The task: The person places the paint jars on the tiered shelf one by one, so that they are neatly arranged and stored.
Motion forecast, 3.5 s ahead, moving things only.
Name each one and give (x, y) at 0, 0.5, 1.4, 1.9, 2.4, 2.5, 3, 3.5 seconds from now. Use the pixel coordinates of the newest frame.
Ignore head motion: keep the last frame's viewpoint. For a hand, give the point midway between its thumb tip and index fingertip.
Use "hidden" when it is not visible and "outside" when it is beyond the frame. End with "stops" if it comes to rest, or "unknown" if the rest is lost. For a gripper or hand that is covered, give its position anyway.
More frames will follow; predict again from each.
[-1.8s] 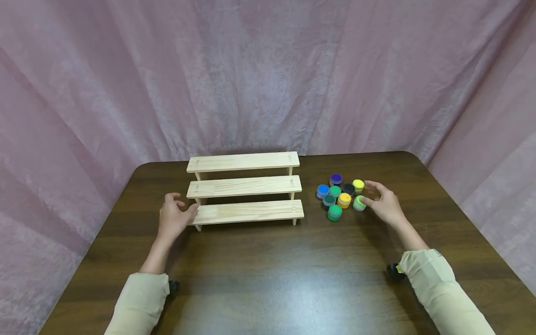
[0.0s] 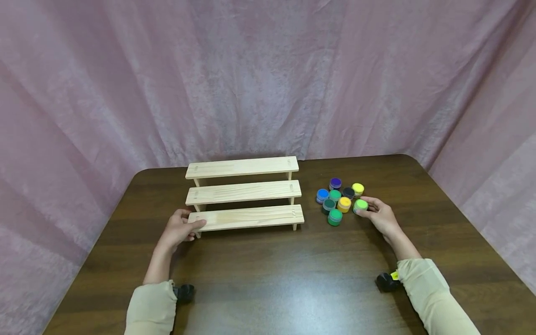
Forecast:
lime green lidded paint jar: (360, 207) (361, 206) (365, 199) (355, 189) (341, 179) (340, 178) (338, 177) (332, 173)
right hand: (355, 202) (356, 202) (359, 194) (351, 184) (336, 175) (335, 174) (333, 172) (327, 169)

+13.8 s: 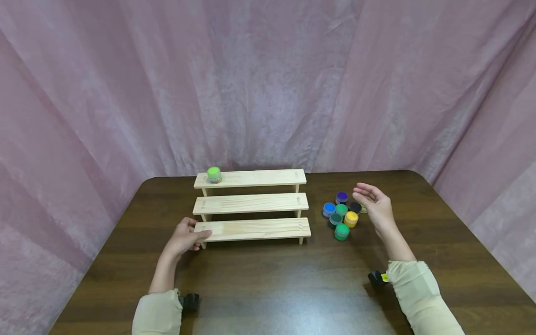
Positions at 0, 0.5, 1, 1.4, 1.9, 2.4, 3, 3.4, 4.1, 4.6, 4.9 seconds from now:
yellow lidded paint jar: (364, 209) (364, 209) (364, 209) (364, 205) (364, 204) (364, 204) (366, 204) (368, 203) (369, 199) (362, 192) (361, 188)
right hand: (351, 189) (362, 194) (366, 195) (364, 197) (362, 198) (362, 199) (364, 199) (366, 198) (368, 193) (362, 186) (359, 182)

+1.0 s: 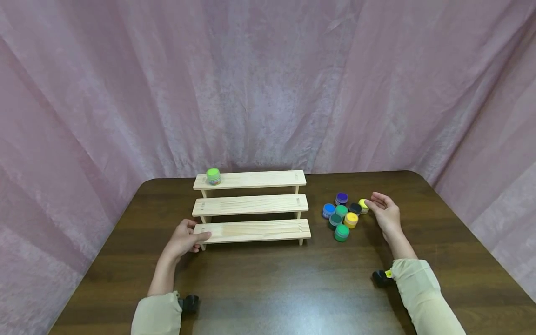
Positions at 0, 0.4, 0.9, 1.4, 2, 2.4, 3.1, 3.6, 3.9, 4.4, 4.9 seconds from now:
yellow lidded paint jar: (363, 206) (364, 206) (364, 205) (364, 205) (366, 205) (368, 204) (369, 200) (363, 193) (361, 190) (348, 185) (332, 180)
right hand: (366, 196) (364, 198) (362, 199) (362, 200) (364, 199) (366, 198) (368, 193) (362, 186) (359, 183) (346, 178) (330, 172)

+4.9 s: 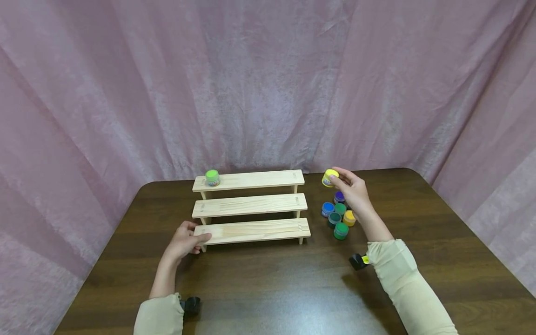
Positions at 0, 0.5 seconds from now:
yellow lidded paint jar: (330, 178) (312, 173)
right hand: (328, 171) (311, 167)

